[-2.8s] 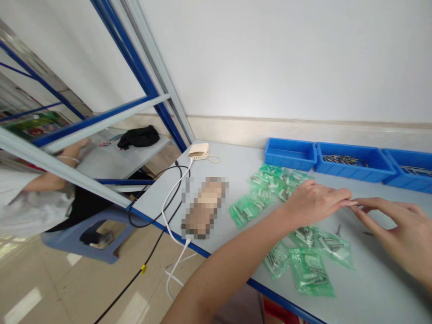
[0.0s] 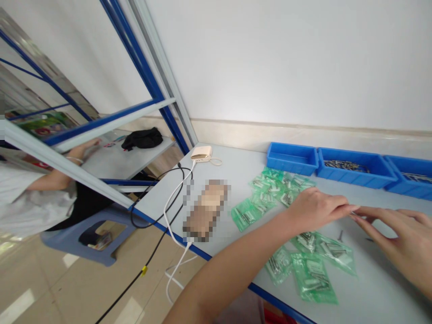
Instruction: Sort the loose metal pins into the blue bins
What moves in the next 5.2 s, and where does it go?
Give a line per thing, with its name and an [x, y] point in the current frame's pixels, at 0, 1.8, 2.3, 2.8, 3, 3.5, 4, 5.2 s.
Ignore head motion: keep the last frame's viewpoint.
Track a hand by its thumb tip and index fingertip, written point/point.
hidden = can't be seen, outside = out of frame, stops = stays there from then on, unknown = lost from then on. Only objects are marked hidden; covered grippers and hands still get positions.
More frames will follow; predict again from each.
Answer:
small metal pin: [370, 239] [370, 239] [366, 229] [362, 221] [340, 198] [347, 200] [342, 203] hidden
left hand: [359, 212]/[342, 211] [201, 199]/[207, 190] [203, 195]/[208, 188] [201, 186]/[208, 179] [250, 185]/[249, 172] [344, 210]/[333, 199] [336, 202]/[329, 201] [344, 204]/[335, 199]

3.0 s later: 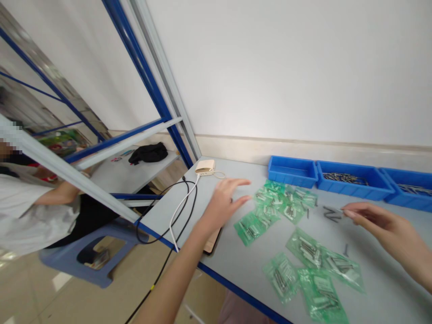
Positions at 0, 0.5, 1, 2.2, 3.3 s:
left hand: [254, 199]/[252, 186] [346, 223]/[335, 212] [338, 215]/[331, 214] [345, 217]/[337, 212] [343, 219]/[332, 214]
right hand: [347, 215]/[344, 214] [354, 215]/[350, 214] [347, 223]/[342, 216] [346, 226]/[341, 217] [345, 228]/[342, 219]

